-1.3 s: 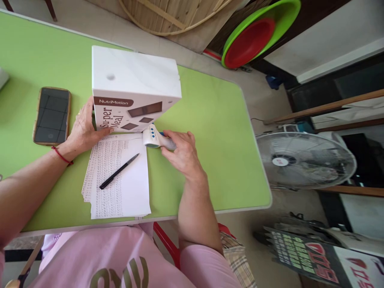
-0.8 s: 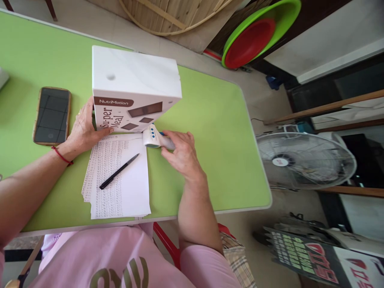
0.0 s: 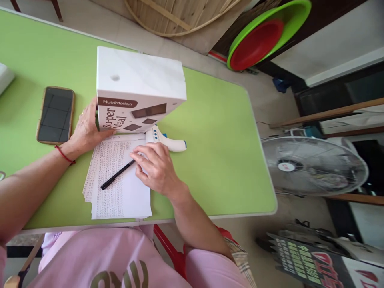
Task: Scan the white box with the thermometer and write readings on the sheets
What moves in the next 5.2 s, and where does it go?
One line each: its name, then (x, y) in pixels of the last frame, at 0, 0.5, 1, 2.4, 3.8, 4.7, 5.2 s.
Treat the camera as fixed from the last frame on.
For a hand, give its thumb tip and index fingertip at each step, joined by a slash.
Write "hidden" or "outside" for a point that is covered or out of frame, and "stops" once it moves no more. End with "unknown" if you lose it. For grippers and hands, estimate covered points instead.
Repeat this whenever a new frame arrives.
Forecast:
black pen: (119, 174) (121, 177) (170, 168) (159, 160) (156, 160) (158, 161) (160, 160)
left hand: (117, 132)/(108, 103) (117, 143)/(107, 102) stops
right hand: (138, 161)/(128, 156) (142, 161)/(137, 167) (148, 151)/(147, 148) (135, 150)/(135, 155) (134, 151)/(135, 156) (136, 151)/(137, 156) (136, 151)/(139, 155)

